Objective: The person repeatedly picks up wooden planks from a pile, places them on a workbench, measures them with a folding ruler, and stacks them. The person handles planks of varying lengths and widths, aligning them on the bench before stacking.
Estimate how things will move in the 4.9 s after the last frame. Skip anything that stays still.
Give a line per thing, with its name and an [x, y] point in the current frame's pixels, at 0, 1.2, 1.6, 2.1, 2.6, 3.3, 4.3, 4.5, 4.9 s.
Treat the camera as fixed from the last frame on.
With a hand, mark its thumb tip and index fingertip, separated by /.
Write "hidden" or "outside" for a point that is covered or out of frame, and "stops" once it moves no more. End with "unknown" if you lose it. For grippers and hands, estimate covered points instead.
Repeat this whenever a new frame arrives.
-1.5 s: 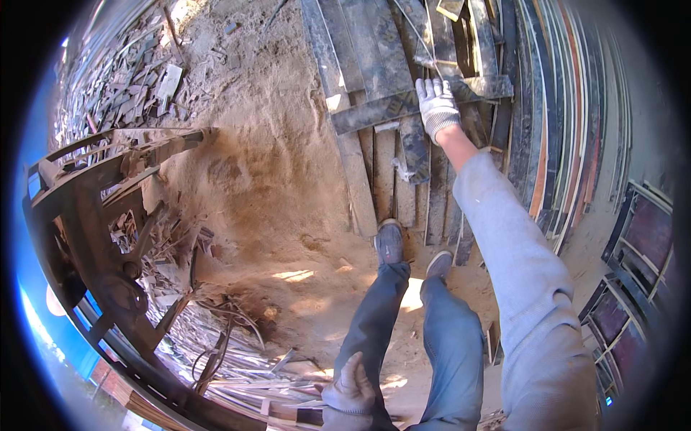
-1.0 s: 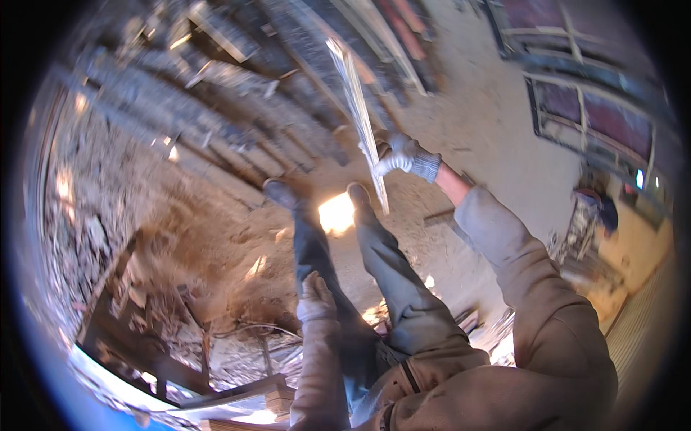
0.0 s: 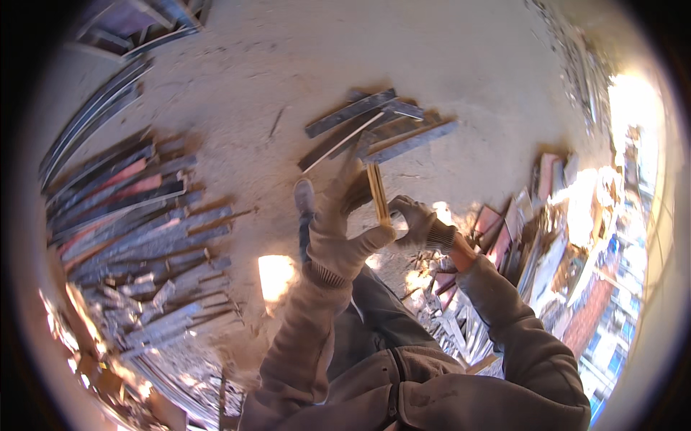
bundle of worn plywood planks: [376, 192] [326, 181] [342, 190] [326, 186] [328, 182] [313, 211] [261, 429] outside outside
reddish plank with a pointed end: [410, 142] [414, 158] [360, 169] [344, 163] [347, 160] [322, 189] hidden hidden hidden
dark plank with printed lettering: [397, 134] [397, 134] [397, 134] [397, 134] [395, 148] [425, 172] hidden hidden hidden
short blue-gray plank: [354, 165] [354, 165] [354, 165] [329, 169] [316, 175] [316, 175] hidden hidden hidden
black plank with a pale edge: [341, 140] [341, 140] [341, 140] [329, 129] [322, 129] [322, 129] hidden hidden hidden
left hand: [387, 244]/[345, 160] [358, 217]/[346, 215] [368, 212]/[360, 207] [352, 202]/[345, 195] [350, 199]/[343, 195] [328, 218]/[326, 210] outside/[214, 401] outside/[223, 430] outside
right hand: [389, 245]/[385, 214] [390, 185]/[393, 188] [372, 212]/[375, 212] [345, 142]/[344, 137] [377, 159]/[374, 155] [444, 167]/[447, 154] outside/[293, 422] outside outside

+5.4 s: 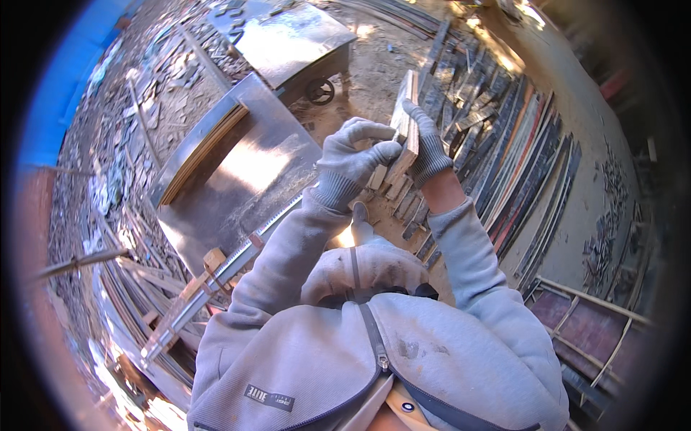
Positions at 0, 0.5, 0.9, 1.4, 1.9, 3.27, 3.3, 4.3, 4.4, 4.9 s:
bundle of worn plywood planks: [404, 135] [390, 131] [367, 109] [352, 111] [319, 55] [266, 199] [266, 199] [277, 173] [274, 171] [269, 163]
sliding metal saw table with ruler fence: [238, 178] [238, 178] [238, 178] [238, 178] [238, 178] [238, 178] [238, 178] [238, 178] [238, 178] [220, 140]
left hand: [397, 150]/[390, 133] [365, 112]/[366, 115] [355, 117]/[350, 102] [311, 105]/[311, 101] [331, 76]/[327, 75] [264, 198]/[257, 189] [263, 199]/[256, 190] [265, 183]/[259, 170] [263, 181]/[257, 168] [256, 167]/[253, 160]
right hand: [408, 102]/[391, 109] [397, 96]/[378, 113] [373, 83]/[359, 97] [355, 91]/[340, 109] [299, 129]/[299, 124] [330, 151]/[313, 139] [331, 153]/[313, 140] [324, 147]/[317, 135] [319, 142]/[314, 132] [280, 175]/[274, 164]

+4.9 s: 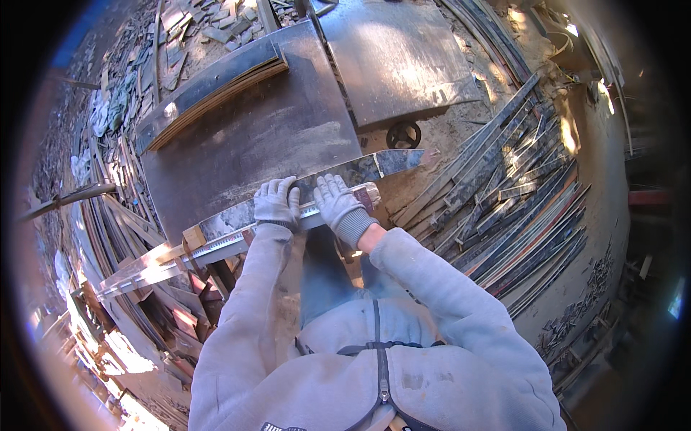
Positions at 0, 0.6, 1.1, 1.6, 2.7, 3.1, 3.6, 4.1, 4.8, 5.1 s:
bundle of worn plywood planks: [313, 189] [317, 185] [310, 184] [303, 211] [369, 187] [471, 283] [402, 226] [309, 145] [245, 175] [222, 161]
pointed plywood offcut: hidden hidden [413, 138] [406, 119] hidden hidden hidden hidden hidden hidden
sliding metal saw table with ruler fence: [254, 135] [247, 111] [241, 100] [255, 121] [248, 157] stops
left hand: [295, 191]/[293, 178] [296, 166]/[291, 158] [289, 155]/[284, 147] [304, 180]/[298, 171] [302, 230]/[286, 197] [309, 249]/[322, 212] [325, 237]/[298, 188] [317, 209]/[291, 170] [282, 176]/[271, 145] [259, 163]/[221, 147]
right hand: [323, 207]/[317, 188] [337, 194]/[320, 166] [334, 184]/[321, 167] [432, 136]/[436, 115] [360, 220]/[387, 187] [410, 310]/[441, 196] [382, 267]/[434, 147] [356, 169]/[399, 113] [360, 122]/[365, 129] [327, 118]/[326, 118]

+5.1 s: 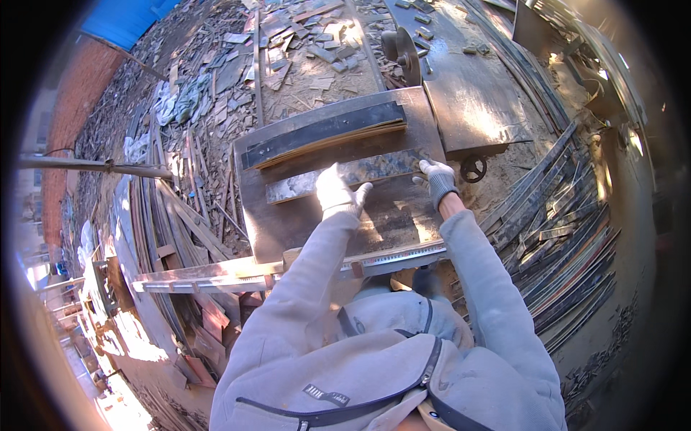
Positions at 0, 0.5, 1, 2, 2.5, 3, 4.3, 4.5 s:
bundle of worn plywood planks: [345, 176] [336, 158] [340, 151] stops
mottled gray plank: hidden hidden hidden [523, 197] [527, 207] [545, 250] [558, 233] [556, 233]
left hand: [362, 183]/[333, 163] [327, 166]/[313, 163] [424, 222]/[424, 229] [515, 242]/[514, 236] [518, 229]/[513, 224] [529, 257]/[525, 263] [541, 243]/[537, 241] [538, 245]/[533, 242]
right hand: [420, 160]/[419, 159] [416, 176]/[416, 176] [465, 317]/[463, 317] [495, 213]/[508, 219] [516, 230]/[513, 230] [515, 279]/[505, 280] [535, 259]/[527, 258] [521, 268]/[519, 277]

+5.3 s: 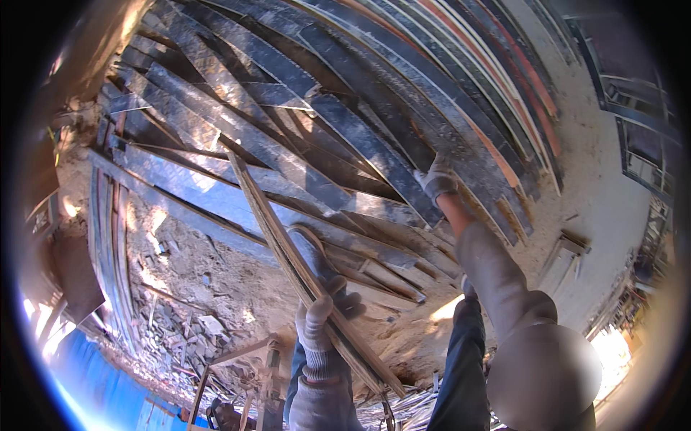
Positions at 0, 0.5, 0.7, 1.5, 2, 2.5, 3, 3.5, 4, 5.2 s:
mottled gray plank: [302, 286] [370, 286] [418, 301] [616, 337] [618, 363] outside outside outside outside outside
short dark brown plank: [322, 291] [385, 293] [433, 307] [628, 329] [630, 334] hidden hidden hidden hidden hidden
long black plank: [373, 95] [419, 165] [474, 264] [588, 366] [607, 357] [609, 367] outside outside outside outside
left hand: [321, 300]/[321, 281] [378, 295]/[374, 272] [423, 307]/[405, 289] [610, 330]/[606, 319] [625, 338]/[619, 335] outside outside outside outside outside
right hand: [417, 167]/[434, 151] [454, 220]/[456, 218] [498, 293]/[471, 305] [566, 386]/[557, 376] [593, 382]/[585, 374] [584, 405]/[581, 395] outside outside outside [438, 426]/[426, 429]

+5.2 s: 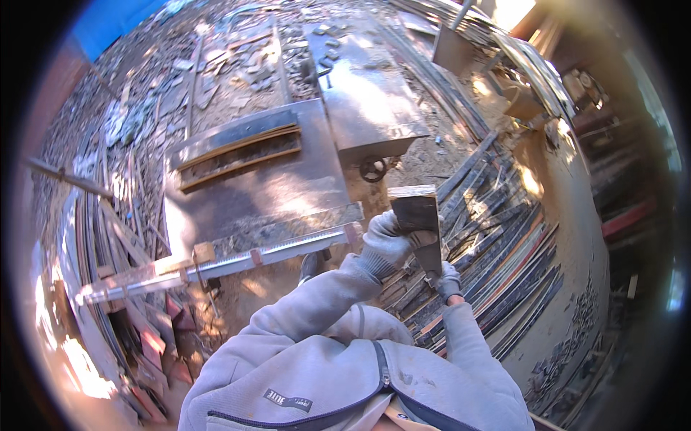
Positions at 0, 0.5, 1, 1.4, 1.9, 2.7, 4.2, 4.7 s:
long black plank: [421, 228] [330, 212] [299, 208] [306, 206] [256, 150] [259, 129] [263, 117] [263, 112]
sliding metal saw table with ruler fence: [259, 183] [259, 183] [259, 183] [259, 183] [259, 183] [262, 212] [257, 206] [253, 201]
left hand: [429, 237]/[430, 217] [285, 197]/[286, 197] [288, 209]/[291, 213] [278, 228]/[277, 232] [222, 176]/[223, 148] [240, 144]/[239, 129] [237, 134]/[238, 121] [236, 129]/[236, 115]
right hand: [430, 273]/[436, 266] [425, 248]/[426, 222] [392, 213]/[387, 182] [359, 209]/[354, 178] [307, 141]/[300, 114] [291, 133]/[294, 113] [281, 121]/[290, 103] [280, 116]/[290, 99]

